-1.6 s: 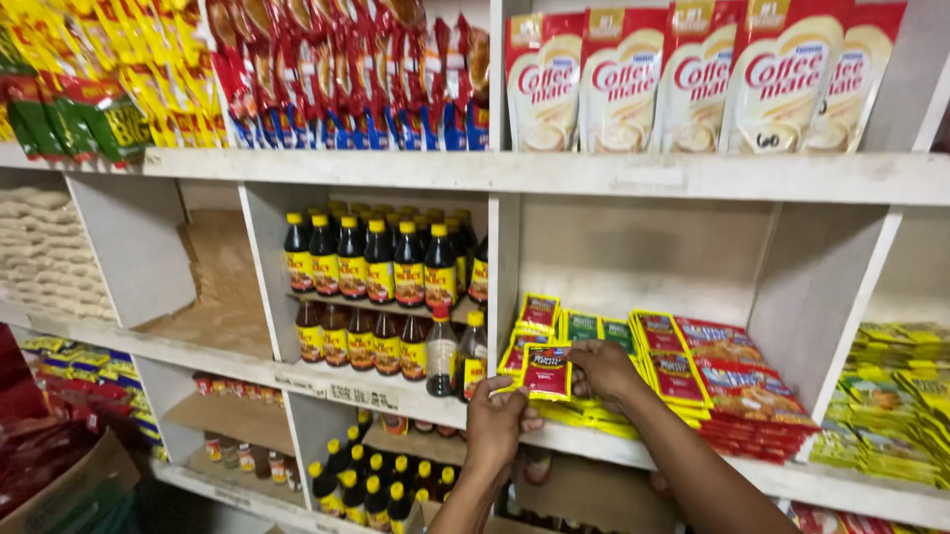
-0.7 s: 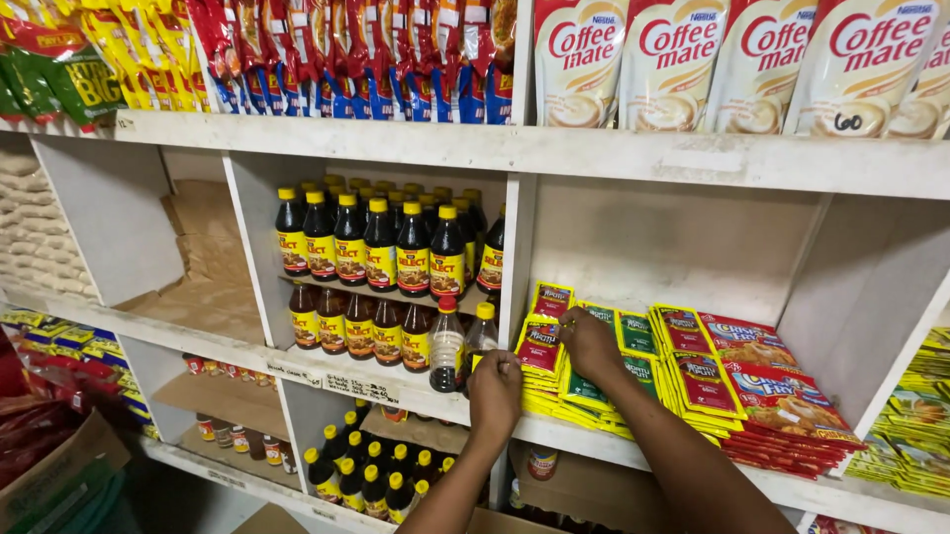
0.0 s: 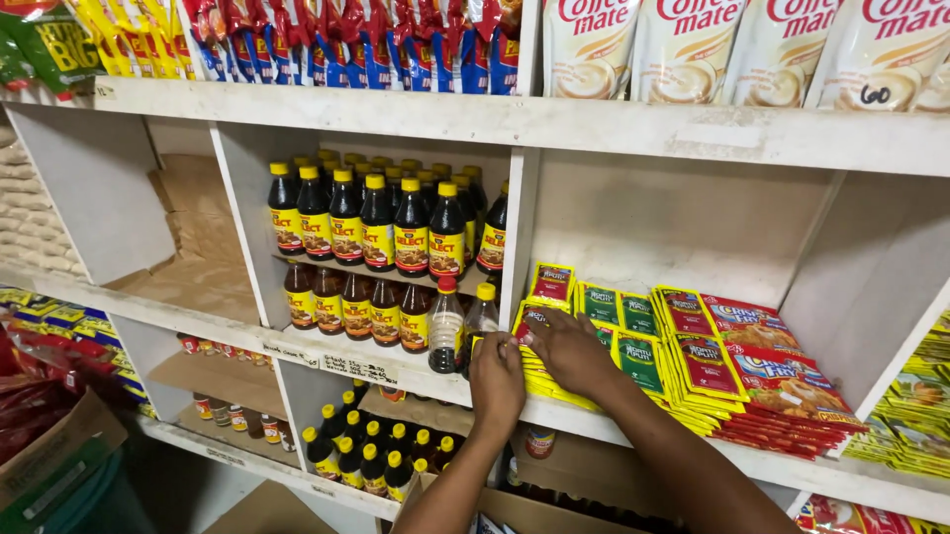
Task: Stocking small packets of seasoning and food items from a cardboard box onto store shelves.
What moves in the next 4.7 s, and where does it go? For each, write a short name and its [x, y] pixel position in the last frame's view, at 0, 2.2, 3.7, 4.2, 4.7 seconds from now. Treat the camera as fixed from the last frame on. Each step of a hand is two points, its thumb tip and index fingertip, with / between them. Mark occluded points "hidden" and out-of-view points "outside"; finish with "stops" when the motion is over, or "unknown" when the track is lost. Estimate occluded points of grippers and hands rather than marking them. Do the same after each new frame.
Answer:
left hand: [512, 341]/[509, 340] outside outside outside outside
right hand: [531, 340]/[530, 320] outside unknown

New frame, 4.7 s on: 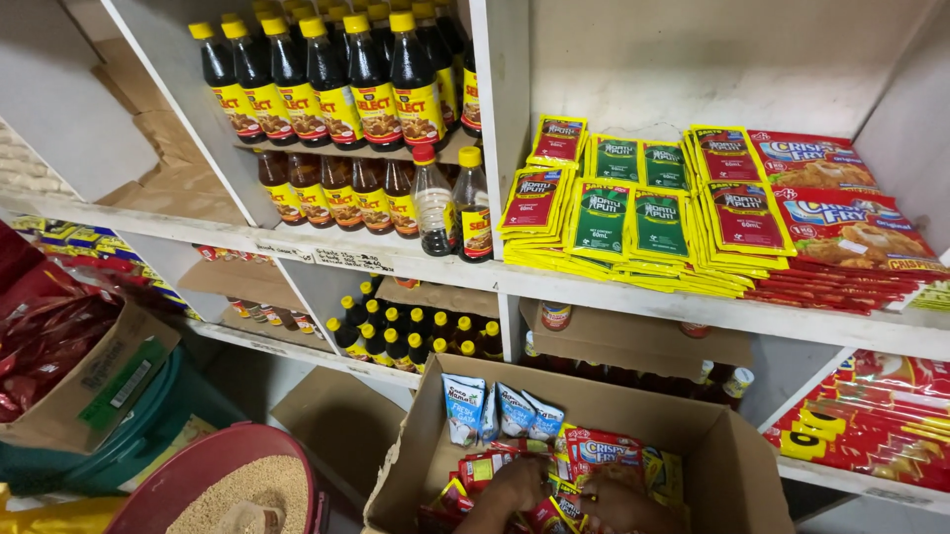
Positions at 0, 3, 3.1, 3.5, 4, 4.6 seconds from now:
left hand: [552, 489]/[548, 472] [546, 245]/[542, 226] [547, 243]/[541, 222] [548, 249]/[543, 228] [552, 245]/[546, 228] [561, 261]/[554, 253]

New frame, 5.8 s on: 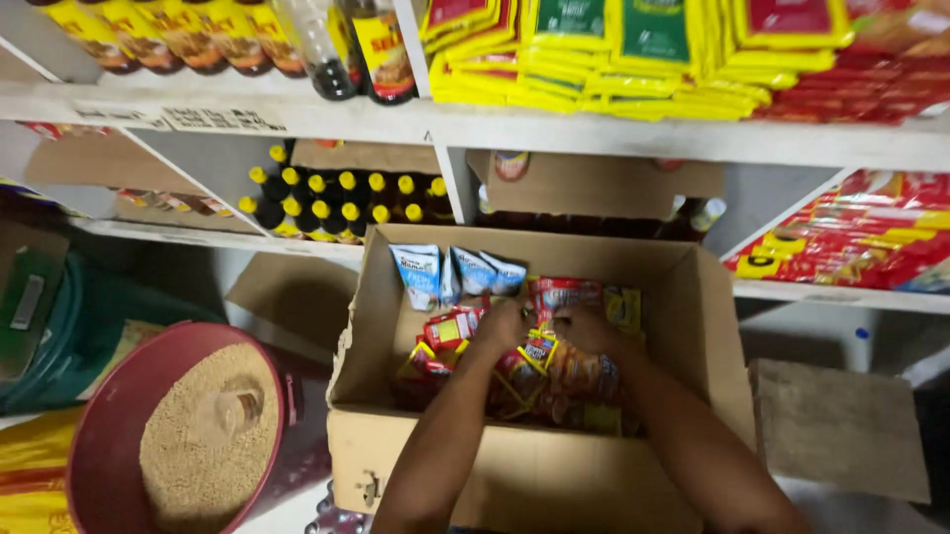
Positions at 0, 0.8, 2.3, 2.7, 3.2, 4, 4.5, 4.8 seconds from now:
red and yellow Datu Puti sachet: hidden [526, 355] [559, 310] [557, 293] [554, 280] [510, 20] [488, 0] [487, 0]
left hand: [532, 318]/[530, 310] [522, 347]/[523, 338] [561, 291]/[556, 278] [563, 298]/[566, 285] [550, 309]/[555, 294] [461, 55]/[465, 48] [432, 23]/[418, 13] [429, 25]/[415, 13]
right hand: [550, 326]/[554, 332] [549, 323]/[553, 321] [570, 262]/[569, 259] [574, 255]/[560, 268] [573, 272]/[561, 277] outside/[516, 6] outside [457, 6]/outside

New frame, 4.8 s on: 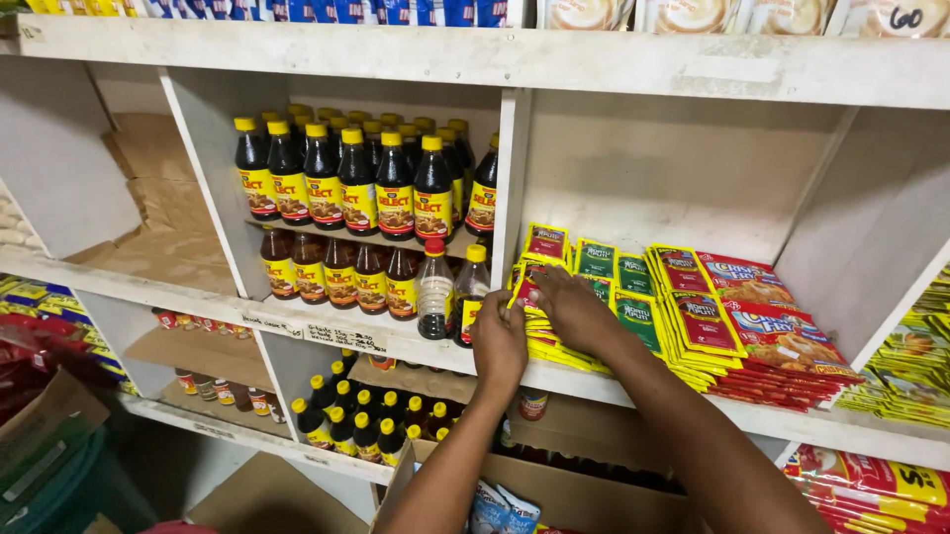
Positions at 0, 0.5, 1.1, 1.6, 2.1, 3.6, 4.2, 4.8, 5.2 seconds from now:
left hand: [518, 304]/[508, 296] [517, 306]/[513, 298] [515, 310]/[511, 300] [545, 465]/[544, 453] outside outside outside outside outside
right hand: [533, 296]/[535, 275] [556, 276]/[558, 264] [534, 299]/[533, 271] [557, 477]/[554, 475] outside [591, 531]/outside outside/[595, 516] outside outside

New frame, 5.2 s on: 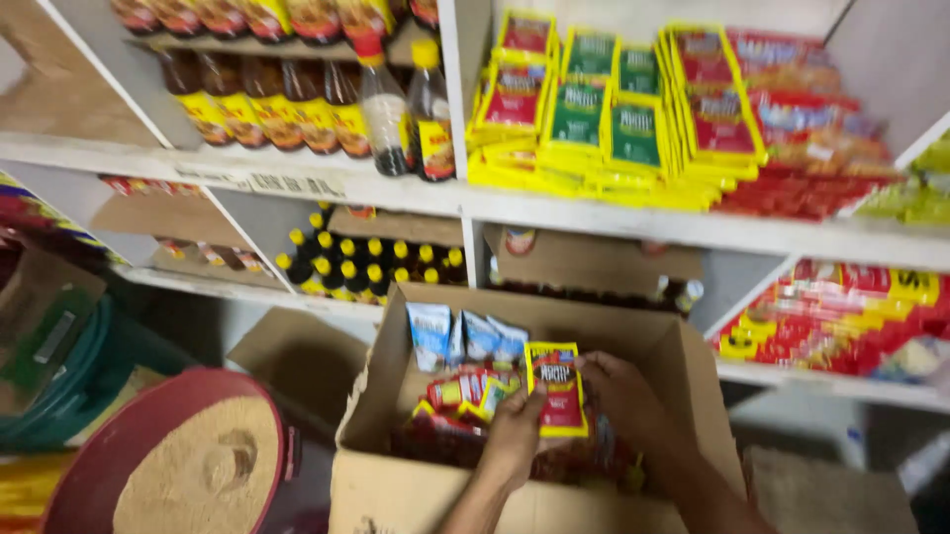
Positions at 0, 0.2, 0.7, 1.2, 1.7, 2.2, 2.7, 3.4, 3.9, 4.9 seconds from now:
red and yellow Datu Puti sachet: [555, 390] [551, 357] [529, 159] [506, 102] [510, 107] [497, 106] [512, 107] [509, 107] [500, 123] [500, 123]
left hand: [543, 384]/[563, 384] [537, 365]/[551, 360] [495, 176]/[496, 166] [467, 101]/[461, 102] [468, 112]/[458, 107] [459, 119]/[447, 119] [465, 122]/[459, 126] [466, 125]/[461, 126] [527, 309]/[530, 296] [519, 433]/[516, 424]
right hand: [580, 362]/[567, 372] [577, 331]/[566, 340] [563, 128]/[550, 142] [535, 67]/[534, 81] [535, 68]/[542, 73] [487, 111]/[497, 76] [545, 86]/[540, 80] [545, 90]/[540, 82] [534, 312]/[528, 314] [552, 433]/[548, 431]

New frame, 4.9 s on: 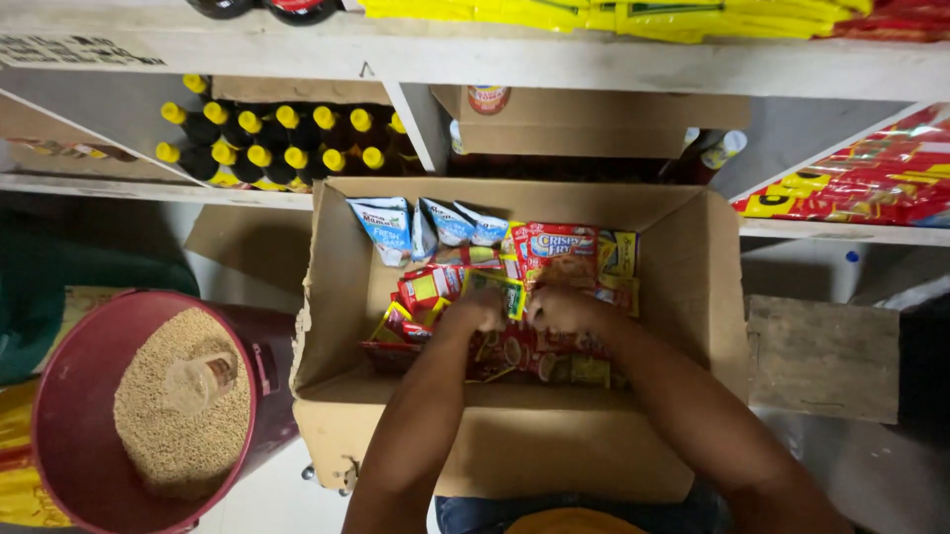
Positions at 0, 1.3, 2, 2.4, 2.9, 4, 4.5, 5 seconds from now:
red and yellow Datu Puti sachet: hidden hidden [552, 278] [536, 281] [550, 283] [551, 284] [560, 277] [583, 106]
left hand: [500, 324]/[497, 312] [465, 308]/[469, 296] [553, 289]/[558, 273] [533, 256]/[559, 258] [547, 273]/[559, 263] [562, 314]/[566, 287] [553, 319]/[566, 313] [539, 175]/[570, 168]
right hand: [537, 324]/[532, 321] [528, 329]/[527, 323] [562, 252]/[560, 251] [541, 269]/[542, 236] [554, 255]/[566, 223] [576, 248]/[571, 258] [587, 230]/[576, 234] outside/[632, 37]

